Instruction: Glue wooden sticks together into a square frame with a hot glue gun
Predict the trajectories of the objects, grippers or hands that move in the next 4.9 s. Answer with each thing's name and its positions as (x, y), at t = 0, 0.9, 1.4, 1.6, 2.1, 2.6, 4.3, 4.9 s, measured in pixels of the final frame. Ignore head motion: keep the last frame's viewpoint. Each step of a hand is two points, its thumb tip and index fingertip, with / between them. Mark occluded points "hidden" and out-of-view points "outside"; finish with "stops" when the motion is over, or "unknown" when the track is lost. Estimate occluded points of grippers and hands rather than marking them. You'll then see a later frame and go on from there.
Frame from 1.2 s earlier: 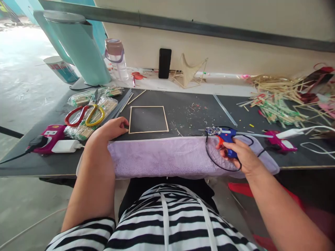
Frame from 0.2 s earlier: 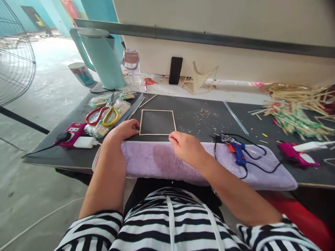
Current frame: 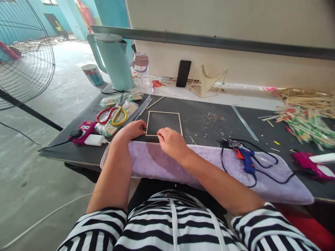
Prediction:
left hand: (143, 133)/(146, 130) (143, 135)/(146, 130) (143, 136)/(146, 130) (143, 136)/(146, 129) (143, 86)/(141, 82) (145, 115)/(145, 117) (148, 126)/(151, 128) (149, 127)/(153, 127)
right hand: (161, 135)/(159, 137) (162, 134)/(160, 135) (181, 122)/(178, 122) (181, 122)/(178, 122) (182, 122)/(179, 122) (184, 121)/(181, 121) (165, 137)/(164, 139) (166, 136)/(164, 139)

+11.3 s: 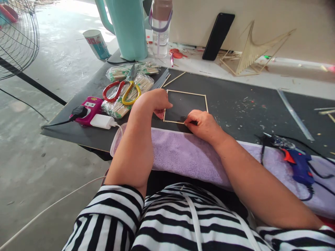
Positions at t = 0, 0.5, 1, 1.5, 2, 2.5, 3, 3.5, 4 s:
right hand: (189, 124)/(186, 127) (206, 104)/(202, 104) (216, 102)/(220, 99) (216, 103)/(220, 99) (216, 103)/(219, 99) (217, 101)/(221, 96) (217, 102)/(219, 98) (207, 108)/(203, 100) (209, 109)/(203, 104)

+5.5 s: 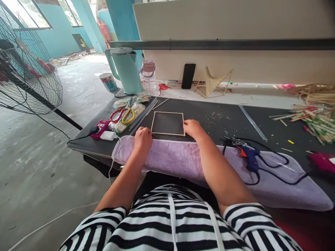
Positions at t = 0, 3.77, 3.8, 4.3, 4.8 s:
clear water bottle with pink lid: (149, 75) (153, 129) (157, 130) stops
square wooden stick frame: (169, 123) (159, 112) stops
left hand: (149, 133)/(151, 134) (149, 148)/(166, 138) (149, 150)/(165, 140) (150, 150)/(160, 144) (151, 154)/(160, 145)
right hand: (184, 126)/(181, 126) (168, 118)/(156, 108) (169, 115)/(157, 107) (171, 133)/(163, 106) (173, 132)/(169, 102)

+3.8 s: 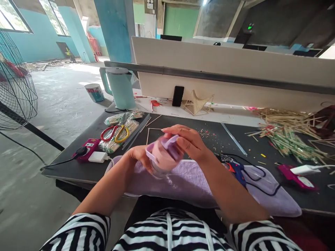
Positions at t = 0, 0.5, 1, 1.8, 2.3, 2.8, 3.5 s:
clear water bottle with pink lid: (163, 156) (166, 155) (166, 155) (168, 196) (164, 214) (169, 217) (169, 216)
left hand: (149, 173)/(164, 161) (150, 173)/(160, 166) (152, 178)/(160, 167) (142, 197)/(165, 183) (134, 228)/(180, 206) (145, 224)/(179, 201) (132, 224)/(182, 203)
right hand: (177, 143)/(162, 133) (177, 159)/(166, 130) (179, 159)/(172, 127) unknown

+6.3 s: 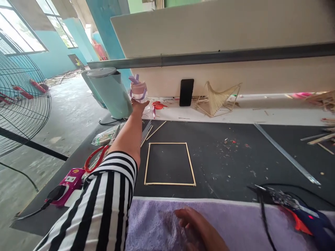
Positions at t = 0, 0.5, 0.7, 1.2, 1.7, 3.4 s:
left hand: (150, 103)/(138, 98) (132, 96)/(126, 93) (142, 109)/(136, 101) (146, 137)/(149, 135) (145, 139)/(149, 134) (147, 146)/(151, 142)
right hand: (186, 243)/(178, 210) (191, 242)/(188, 213) (190, 242)/(183, 221) (185, 249)/(179, 247) (213, 202)/(207, 194) (207, 204)/(201, 182)

